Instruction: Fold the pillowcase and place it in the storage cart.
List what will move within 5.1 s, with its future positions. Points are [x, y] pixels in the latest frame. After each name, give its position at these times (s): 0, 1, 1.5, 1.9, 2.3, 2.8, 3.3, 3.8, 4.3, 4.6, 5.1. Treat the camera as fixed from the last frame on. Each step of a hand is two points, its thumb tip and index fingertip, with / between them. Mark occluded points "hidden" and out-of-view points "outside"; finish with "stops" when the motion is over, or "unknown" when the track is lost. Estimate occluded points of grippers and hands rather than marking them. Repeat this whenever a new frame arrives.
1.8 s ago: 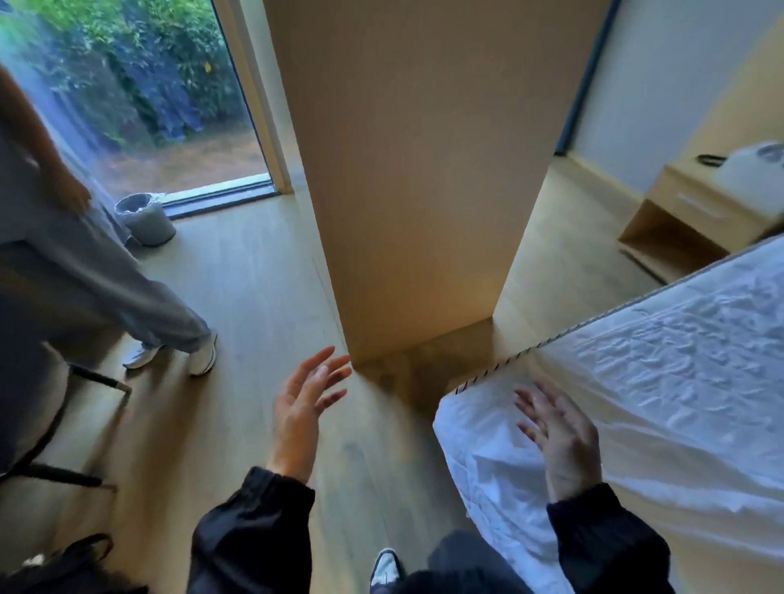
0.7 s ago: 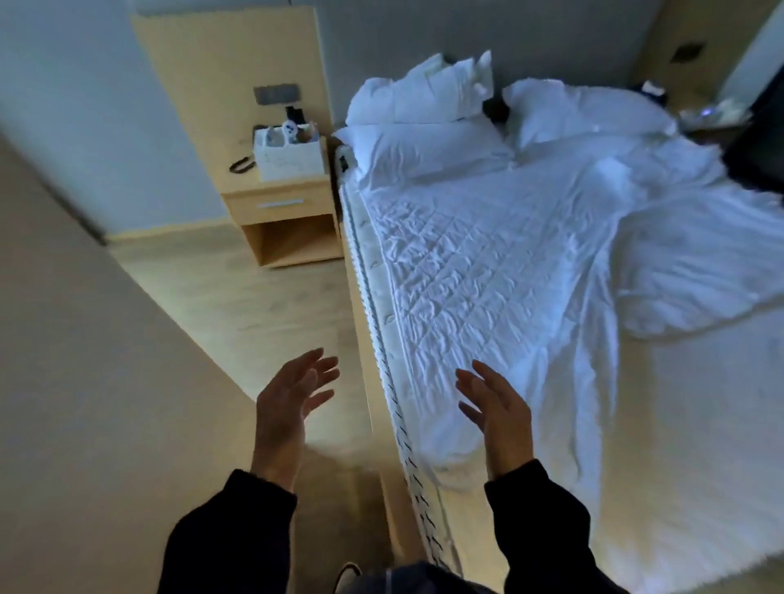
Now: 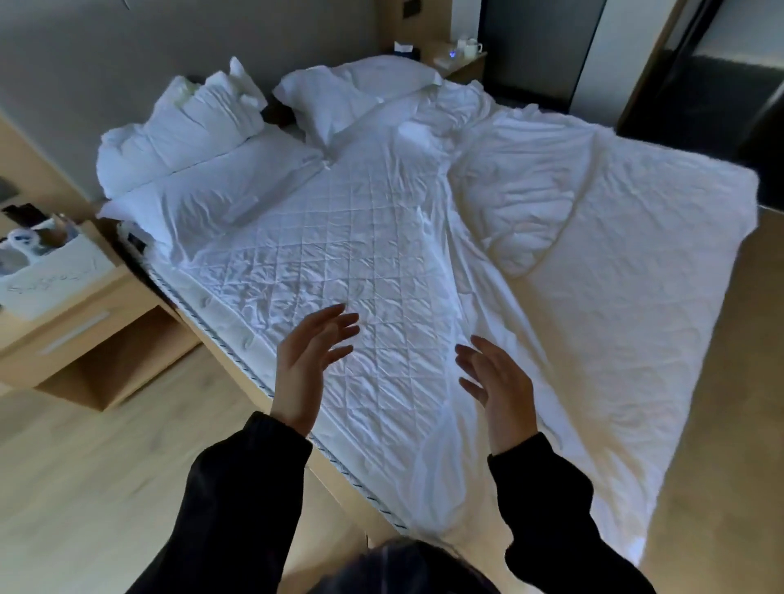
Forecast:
large white linen cloth (pillowcase): [484, 251] [484, 251] [484, 251] [484, 251] [463, 261] [448, 273] [415, 279] [389, 288] [381, 296] [376, 307] [365, 328]
left hand: [339, 328]/[348, 310] [350, 209]/[365, 205] [386, 224]/[398, 222] [428, 275]/[437, 273] [466, 304]/[456, 312] [422, 303]/[422, 304] [389, 305]/[386, 311] [353, 297]/[355, 294] [332, 333]/[334, 323] [322, 332]/[328, 308] [309, 376]/[314, 366]
right hand: [473, 358]/[468, 341] [408, 259]/[423, 255] [410, 267]/[424, 259] [472, 328]/[511, 318] [467, 330]/[468, 335] [427, 344]/[462, 328] [367, 317]/[393, 319] [369, 358]/[382, 350] [328, 339]/[351, 336] [339, 352]/[373, 372] [298, 381]/[313, 398]

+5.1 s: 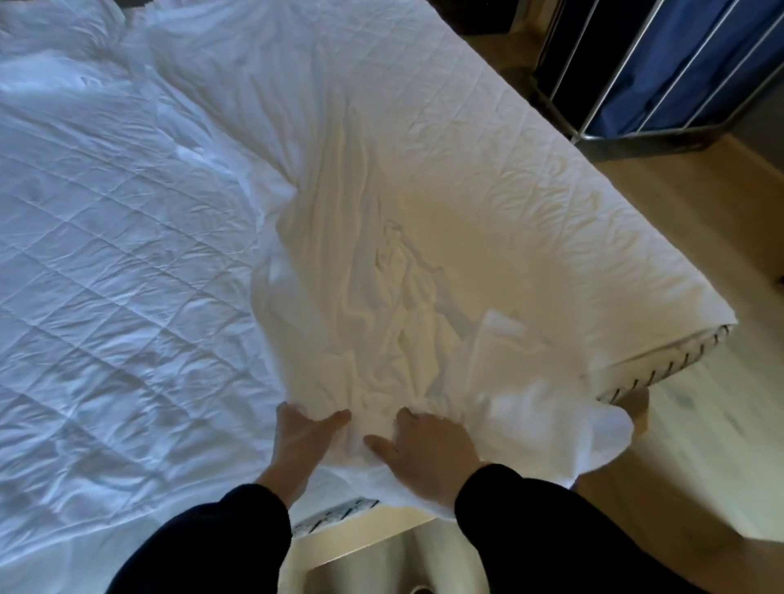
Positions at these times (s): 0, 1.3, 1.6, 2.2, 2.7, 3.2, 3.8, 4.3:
large white linen cloth (pillowcase): [355, 269] [303, 335] [319, 310] [351, 292] [351, 293] [338, 304] [288, 311] [274, 321]
left hand: [355, 415]/[324, 411] [232, 470]/[226, 469] [259, 433]/[262, 438] [300, 386]/[315, 389] [237, 409]/[253, 410] [285, 397]/[277, 408] [226, 466]/[193, 461] [197, 512]/[184, 507]
right hand: [367, 432]/[399, 426] [421, 439]/[452, 417] [470, 421]/[483, 424] [378, 396]/[413, 366] [434, 386]/[442, 383] [298, 440]/[325, 392] [206, 577]/[162, 536] [357, 455]/[377, 418]

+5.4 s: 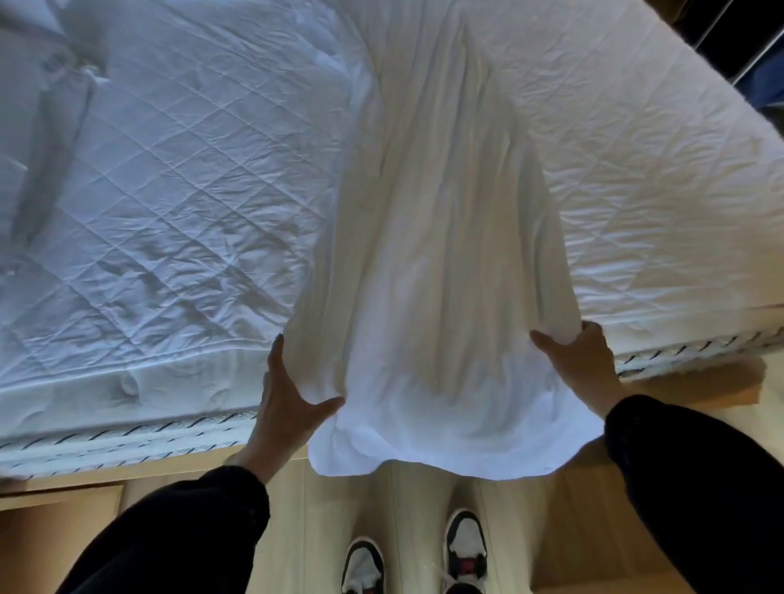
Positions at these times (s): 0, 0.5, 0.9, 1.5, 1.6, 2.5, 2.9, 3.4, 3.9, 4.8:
large white linen cloth (pillowcase): [429, 208] [434, 204] [426, 172] [440, 61] [447, 17] [439, 16] [434, 90] [422, 95] [409, 96] [420, 165]
left hand: [342, 401]/[280, 334] [297, 391]/[272, 346] [258, 317]/[261, 268] [167, 28]/outside outside [412, 155]/[412, 100] [408, 204]/[410, 142] [394, 160]/[401, 151] [356, 210]/[364, 192] [377, 274]/[382, 259]
right hand: [528, 334]/[566, 331] [565, 367]/[582, 355] [609, 306]/[611, 267] [715, 130]/[719, 80] [745, 51]/[763, 0] [508, 180]/[488, 129] [484, 199]/[473, 152] [473, 159]/[468, 148] [457, 180]/[448, 172] [500, 281]/[490, 281]

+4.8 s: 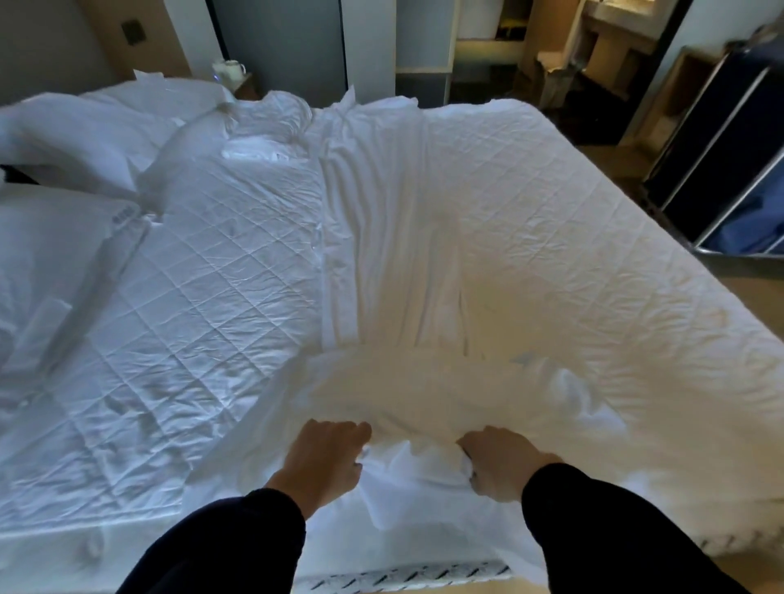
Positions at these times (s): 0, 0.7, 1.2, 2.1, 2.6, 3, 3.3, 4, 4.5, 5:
large white linen cloth (pillowcase): [404, 343] [396, 226] [401, 256] [387, 275] [391, 343] [378, 316] [381, 262] [385, 273] stops
left hand: [356, 449]/[363, 431] [375, 272]/[378, 237] [385, 362]/[388, 310] [337, 372]/[370, 332] [324, 481]/[373, 436] [322, 418]/[339, 386] [312, 274]/[329, 225] [351, 308]/[350, 280] [353, 313]/[350, 289] [364, 364]/[373, 312]
right hand: [473, 465]/[466, 461] [430, 271]/[426, 240] [425, 379]/[427, 341] [415, 352]/[401, 346] [425, 474]/[406, 458] [435, 389]/[418, 368] [444, 269]/[434, 234] [393, 313]/[401, 288] [391, 314]/[400, 293] [412, 357]/[400, 314]

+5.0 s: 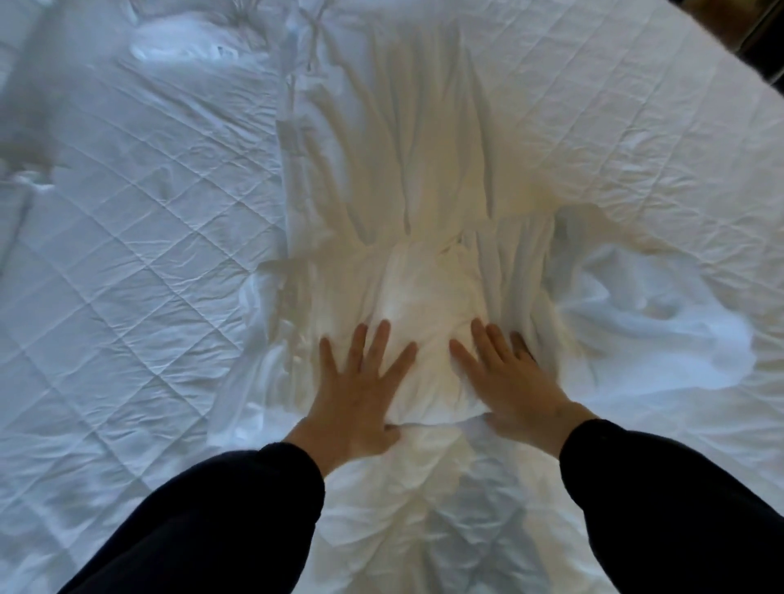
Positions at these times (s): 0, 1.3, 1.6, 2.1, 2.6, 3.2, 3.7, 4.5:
large white linen cloth (pillowcase): [416, 269] [502, 503] [465, 382] [428, 239] [428, 260] [442, 303] [502, 550] [458, 299]
left hand: [404, 426]/[412, 341] outside [396, 477]/[404, 465] [414, 371]/[411, 289] [388, 404]/[403, 326] [358, 456]/[402, 382] outside [337, 319]/[338, 231]
right hand: [478, 404]/[454, 334] outside [540, 515]/[559, 459] [470, 386]/[465, 293] [509, 419]/[480, 336] [492, 419]/[472, 389] outside [530, 293]/[508, 202]

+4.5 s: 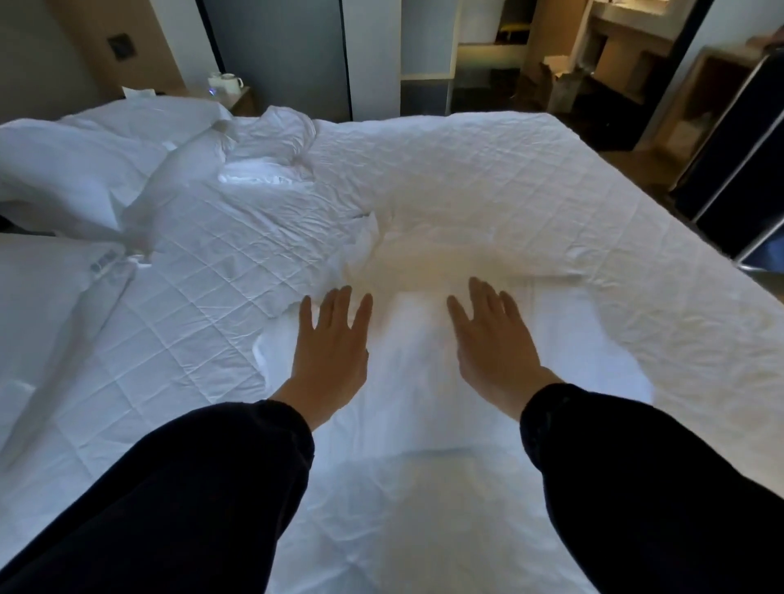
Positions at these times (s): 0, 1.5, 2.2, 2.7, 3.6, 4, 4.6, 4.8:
large white linen cloth (pillowcase): [429, 343] [449, 498] [438, 525] [428, 346] [417, 347] [419, 345] [426, 336] [427, 336]
left hand: [355, 351]/[361, 299] outside/[409, 539] [358, 500]/[393, 467] [391, 383]/[398, 336] [393, 430]/[395, 352] [394, 432]/[395, 360] [394, 396]/[399, 366] [392, 393]/[400, 361]
right hand: [467, 338]/[453, 288] [489, 584]/[469, 560] [504, 512]/[483, 486] [451, 376]/[448, 331] [441, 408]/[421, 359] [441, 401]/[419, 366] [427, 387]/[423, 382] [427, 389]/[420, 380]

